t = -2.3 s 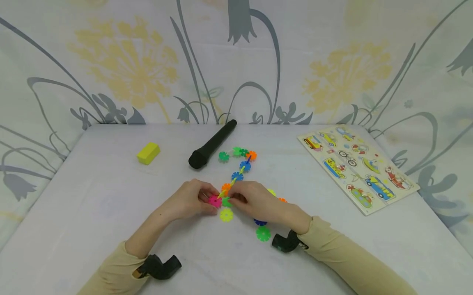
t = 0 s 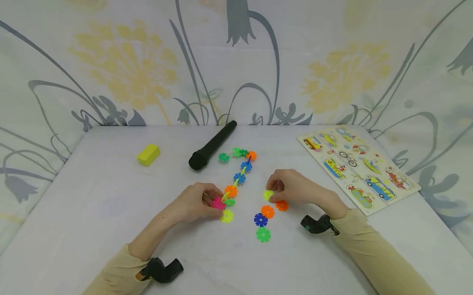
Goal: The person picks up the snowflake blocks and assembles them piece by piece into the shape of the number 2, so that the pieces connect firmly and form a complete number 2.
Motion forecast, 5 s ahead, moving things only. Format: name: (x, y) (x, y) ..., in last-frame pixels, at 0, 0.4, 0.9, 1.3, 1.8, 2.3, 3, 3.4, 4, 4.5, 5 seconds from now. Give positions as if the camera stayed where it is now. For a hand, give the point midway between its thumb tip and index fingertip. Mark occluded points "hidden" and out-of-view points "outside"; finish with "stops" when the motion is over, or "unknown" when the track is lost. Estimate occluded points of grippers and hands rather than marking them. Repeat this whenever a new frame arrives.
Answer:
yellow snowflake block: (268, 195) (268, 195) (253, 195) (242, 201) (240, 202) stops
right hand: (271, 195) (271, 195) (256, 192) (247, 197) (244, 198) (241, 199) (241, 202) stops

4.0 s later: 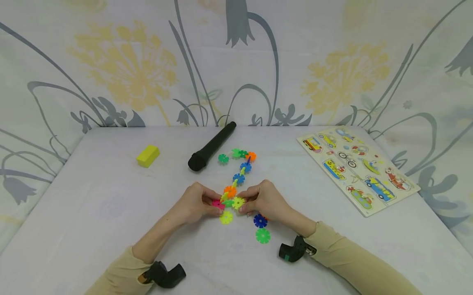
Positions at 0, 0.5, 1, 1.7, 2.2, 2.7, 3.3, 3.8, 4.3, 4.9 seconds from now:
orange snowflake block: (267, 214) (267, 214) (267, 214) (267, 214) (266, 212) (268, 214) (252, 202) (249, 203) stops
right hand: (239, 203) (238, 204) (238, 205) (266, 200) (267, 212) (270, 214) (257, 206) (252, 206) (250, 206) (249, 208)

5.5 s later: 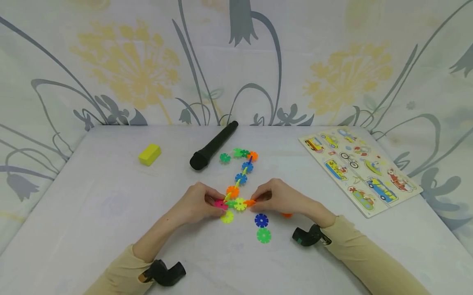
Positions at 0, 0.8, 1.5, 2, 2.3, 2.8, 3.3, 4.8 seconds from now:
yellow snowflake block: (228, 217) (227, 218) (273, 210) (274, 209) (268, 203) (262, 204) stops
right hand: (253, 206) (235, 220) (273, 209) (274, 210) (269, 203) (263, 200) (263, 199) (260, 203)

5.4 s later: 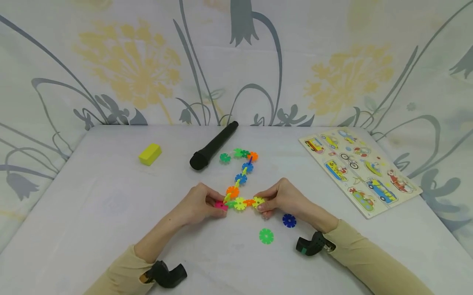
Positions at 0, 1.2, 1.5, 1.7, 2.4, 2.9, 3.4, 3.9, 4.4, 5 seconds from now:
orange snowflake block: (295, 211) (295, 211) (295, 209) (294, 208) (287, 197) (271, 202) stops
right hand: (258, 202) (294, 199) (294, 205) (294, 207) (289, 198) (274, 204) (272, 205) (269, 207) stops

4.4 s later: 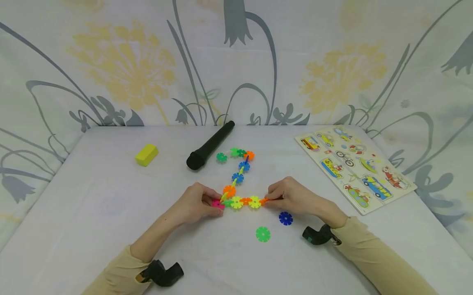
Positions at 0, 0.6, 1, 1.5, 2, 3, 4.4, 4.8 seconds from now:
dark blue snowflake block: (285, 218) (285, 218) (285, 218) (285, 218) (285, 217) (276, 202) (272, 202) (271, 202)
left hand: (225, 205) (225, 205) (225, 205) (226, 205) (226, 204) (225, 204) (262, 200) (262, 201)
right hand: (265, 206) (264, 205) (272, 202) (286, 217) (287, 217) (277, 201) (273, 199) (272, 200)

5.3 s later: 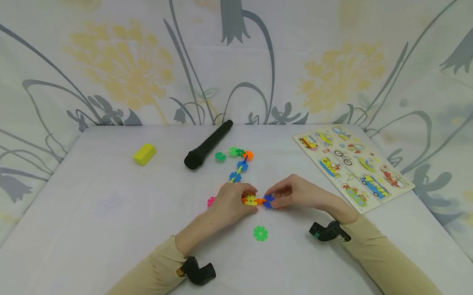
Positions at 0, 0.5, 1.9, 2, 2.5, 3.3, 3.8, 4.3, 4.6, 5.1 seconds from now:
green snowflake block: (260, 234) (260, 234) (279, 210) (284, 201) (280, 201) stops
left hand: (260, 200) (256, 199) (255, 199) (254, 199) (254, 199) (254, 199) (254, 199) (254, 199) (254, 199) (269, 202)
right hand: (270, 201) (276, 199) (280, 215) (284, 208) (282, 206) (283, 205) (280, 206) stops

